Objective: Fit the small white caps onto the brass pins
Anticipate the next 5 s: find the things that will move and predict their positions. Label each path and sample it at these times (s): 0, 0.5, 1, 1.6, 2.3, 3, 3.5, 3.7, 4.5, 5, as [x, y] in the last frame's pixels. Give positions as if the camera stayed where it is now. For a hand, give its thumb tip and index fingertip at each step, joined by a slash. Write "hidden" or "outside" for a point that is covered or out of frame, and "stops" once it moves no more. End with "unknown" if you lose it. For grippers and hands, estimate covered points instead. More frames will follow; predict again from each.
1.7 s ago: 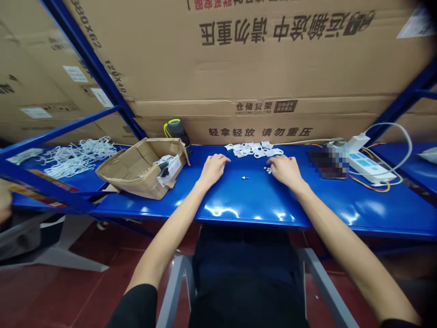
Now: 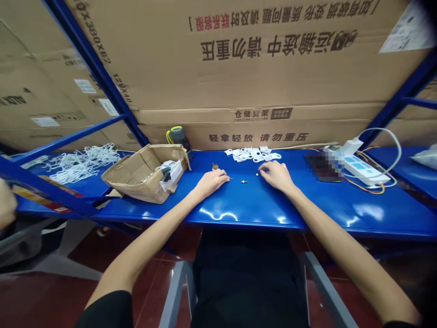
brass pin: [229, 179] [249, 169] stops
left hand: [229, 180]/[229, 180] [247, 169]/[247, 169] [247, 171]/[247, 172] [247, 170]/[247, 169] [247, 169]/[246, 169] [247, 169]/[247, 169] [247, 170]/[247, 170] [247, 170]/[247, 170] [247, 170]/[247, 169] [247, 173]/[248, 172]
right hand: [262, 171]/[259, 172] [257, 172]/[256, 173] [253, 172]/[249, 172] [252, 170]/[250, 171] [252, 170]/[253, 168] [251, 169]/[252, 168] [250, 170]/[252, 169] [251, 170]/[252, 168] [251, 170]/[251, 169] [250, 172]/[249, 173]

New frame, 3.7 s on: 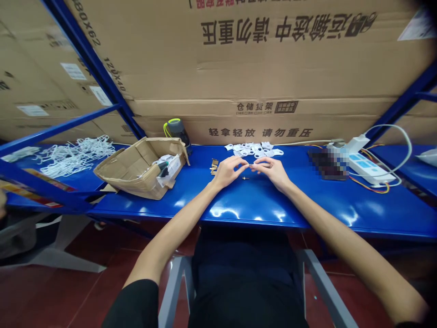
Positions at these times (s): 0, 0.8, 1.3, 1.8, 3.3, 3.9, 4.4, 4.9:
brass pin: [249, 166] [249, 165] [249, 168] [246, 174] stops
small white cap: [251, 166] [251, 165] [250, 168] [245, 174] stops
left hand: [249, 166]/[248, 166] [248, 166]/[248, 165] [249, 169]/[249, 169] [240, 169]/[245, 168] [238, 168]/[241, 162] [239, 168]/[241, 162] [218, 157]/[222, 153] [214, 174]/[213, 174]
right hand: [252, 166]/[254, 164] [252, 167]/[253, 166] [251, 168]/[250, 169] [250, 173]/[248, 175] [252, 172]/[250, 163] [252, 172]/[250, 164] [263, 168]/[263, 167] [265, 169]/[264, 169]

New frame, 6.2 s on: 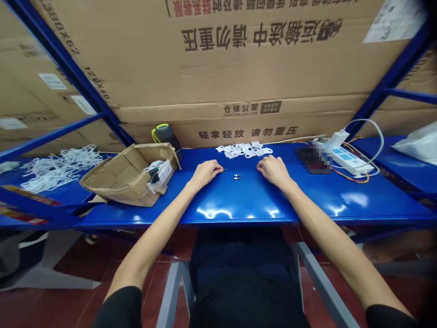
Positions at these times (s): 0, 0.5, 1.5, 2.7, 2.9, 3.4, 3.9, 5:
brass pin: [224, 169] [236, 166] [240, 168] [241, 170] [241, 172] [243, 173] [243, 171] [243, 169]
small white cap: hidden [249, 165] [244, 169] [243, 172] [244, 173] [243, 174] [246, 172] [245, 170]
left hand: [222, 169]/[223, 171] [233, 166]/[234, 167] [237, 168]/[239, 168] [234, 171]/[239, 171] [236, 172]/[239, 173] [241, 173]/[244, 174] [240, 170]/[243, 171] [240, 169]/[242, 170]
right hand: [259, 167]/[258, 170] [250, 167]/[247, 168] [244, 169]/[244, 169] [246, 173]/[244, 174] [246, 174]/[244, 176] [245, 174]/[244, 176] [246, 172]/[247, 173] [246, 172]/[246, 171]

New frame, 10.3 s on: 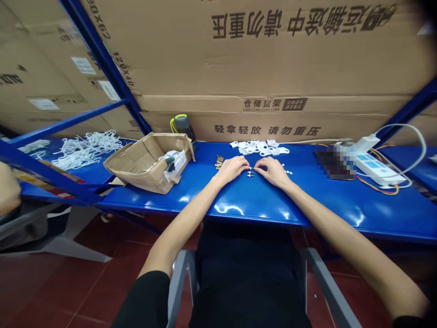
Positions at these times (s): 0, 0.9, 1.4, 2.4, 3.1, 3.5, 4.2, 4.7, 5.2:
brass pin: hidden hidden hidden hidden [219, 168] [221, 169] [234, 169] [241, 159] [255, 161]
small white cap: hidden hidden hidden hidden [268, 166] [268, 166] [266, 166] [265, 164] [260, 163]
left hand: [249, 167]/[249, 168] [243, 165]/[246, 166] [242, 164]/[247, 162] [242, 164]/[246, 162] [218, 169]/[216, 168] [220, 170]/[221, 170] [233, 172]/[234, 172] [241, 158]/[240, 161] [252, 160]/[251, 161]
right hand: [256, 168]/[254, 170] [257, 167]/[255, 168] [259, 166]/[256, 161] [262, 167]/[258, 163] [275, 162]/[273, 165] [275, 163]/[274, 166] [267, 166]/[266, 167] [268, 166]/[266, 166] [262, 165]/[259, 164]

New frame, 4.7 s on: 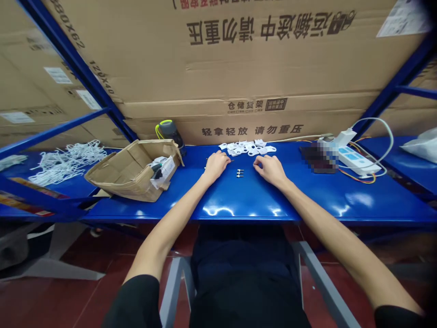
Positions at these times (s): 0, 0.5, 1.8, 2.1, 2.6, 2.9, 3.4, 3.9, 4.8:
brass pin: [231, 160] [244, 161] stops
left hand: [231, 160]/[230, 163] [240, 161]/[240, 162] [245, 162]/[245, 162] stops
right hand: [257, 166]/[255, 166] [251, 166]/[247, 165] [247, 165]/[249, 163] [248, 165]/[249, 164] [248, 165]/[249, 164] [249, 164]/[248, 161] [249, 163]/[249, 163] stops

